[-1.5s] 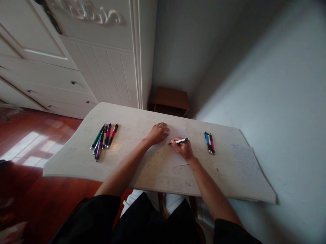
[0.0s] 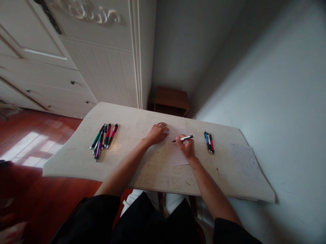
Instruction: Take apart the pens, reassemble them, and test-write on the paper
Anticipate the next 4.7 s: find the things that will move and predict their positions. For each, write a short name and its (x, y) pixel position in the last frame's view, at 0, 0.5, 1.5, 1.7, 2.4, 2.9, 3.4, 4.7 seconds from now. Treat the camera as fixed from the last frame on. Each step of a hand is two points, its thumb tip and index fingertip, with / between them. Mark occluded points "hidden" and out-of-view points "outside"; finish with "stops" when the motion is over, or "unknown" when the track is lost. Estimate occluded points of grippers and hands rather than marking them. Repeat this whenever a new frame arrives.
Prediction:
white pen with black grip: (184, 139) (185, 139) (178, 142) (182, 141) (183, 139) (193, 136) (192, 127) (199, 139)
right hand: (177, 138)/(175, 141) (178, 137)/(177, 140) (172, 142)/(170, 144) (175, 141)/(174, 144) (177, 139)/(175, 142) (185, 133)/(182, 134) (188, 134)/(194, 122) (198, 140)/(198, 138)

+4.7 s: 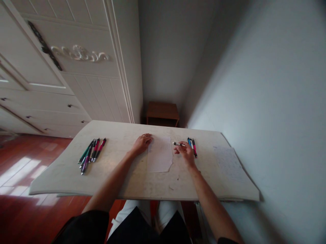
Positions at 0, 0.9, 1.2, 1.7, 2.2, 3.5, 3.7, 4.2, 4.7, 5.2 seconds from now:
right hand: (177, 146)/(178, 144) (175, 146)/(173, 149) (175, 146)/(173, 149) (177, 144)/(174, 147) (175, 147)/(174, 151) (179, 145)/(186, 136) (178, 146)/(184, 136) (181, 144)/(180, 142) (181, 145)/(185, 136) (179, 147)/(181, 139)

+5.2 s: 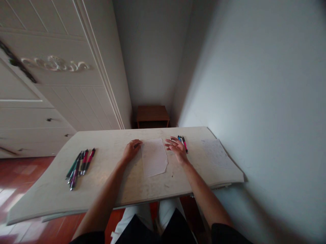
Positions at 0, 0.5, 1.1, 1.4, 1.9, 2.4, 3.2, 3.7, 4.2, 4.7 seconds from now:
white pen with black grip: (172, 144) (171, 146) (169, 146) (170, 145) (171, 146) (191, 142) (188, 144) stops
red pen barrel: (90, 159) (90, 159) (90, 159) (90, 159) (90, 159) (90, 159) (90, 159) (90, 159) (90, 159) (99, 158)
left hand: (140, 144)/(143, 143) (141, 144)/(143, 143) (141, 144)/(143, 143) (141, 144)/(143, 143) (141, 144)/(143, 143) (141, 144)/(143, 143) (142, 146)/(145, 146) (135, 151)/(138, 149) (89, 167)/(88, 162) (92, 166)/(95, 164)
right hand: (170, 146)/(171, 138) (171, 143)/(168, 144) (169, 145)/(168, 138) (169, 144)/(168, 141) (171, 145)/(170, 145) (192, 141)/(188, 141) (189, 142)/(188, 140) (183, 155)/(181, 153) (175, 169)/(173, 167) (176, 169)/(174, 167)

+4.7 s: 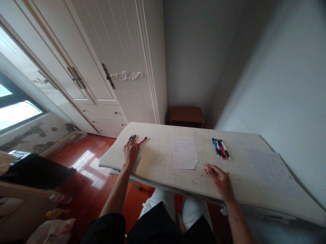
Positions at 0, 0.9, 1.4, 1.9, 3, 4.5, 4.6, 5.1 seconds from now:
red pen barrel: (142, 142) (197, 158) (198, 166) (190, 147) (182, 141) stops
left hand: (138, 145)/(140, 145) (200, 146)/(197, 142) (211, 163)/(202, 159) (196, 150)/(195, 144) (181, 135)/(176, 142) (181, 135)/(179, 139) stops
right hand: (207, 168)/(205, 166) (210, 165)/(206, 163) (208, 151)/(206, 160) (201, 139)/(202, 150) (194, 137)/(192, 141) (193, 139)/(193, 137) (193, 138)/(192, 141) (192, 142)/(195, 143)

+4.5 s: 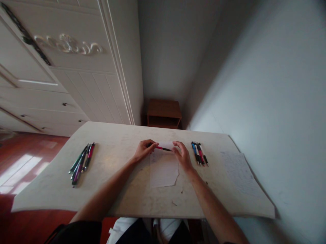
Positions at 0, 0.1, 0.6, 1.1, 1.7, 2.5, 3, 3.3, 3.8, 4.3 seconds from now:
red pen barrel: (158, 147) (159, 148) (158, 150) (148, 151) (150, 146) (153, 148) stops
thin pen ink refill: hidden hidden hidden (164, 149) (161, 152) stops
left hand: (158, 143)/(156, 148) (159, 144)/(157, 148) (157, 144)/(155, 149) (152, 151)/(148, 149) (148, 146)/(146, 145) (153, 154)/(154, 148) (153, 153)/(155, 151) (153, 152)/(155, 151) stops
right hand: (172, 148)/(172, 145) (173, 147)/(171, 149) (171, 153)/(174, 153) (175, 153)/(178, 152) (175, 154)/(176, 152) (175, 154)/(176, 152) (175, 155)/(174, 151) (174, 157)/(172, 155) (177, 157)/(173, 157) (180, 156)/(175, 155)

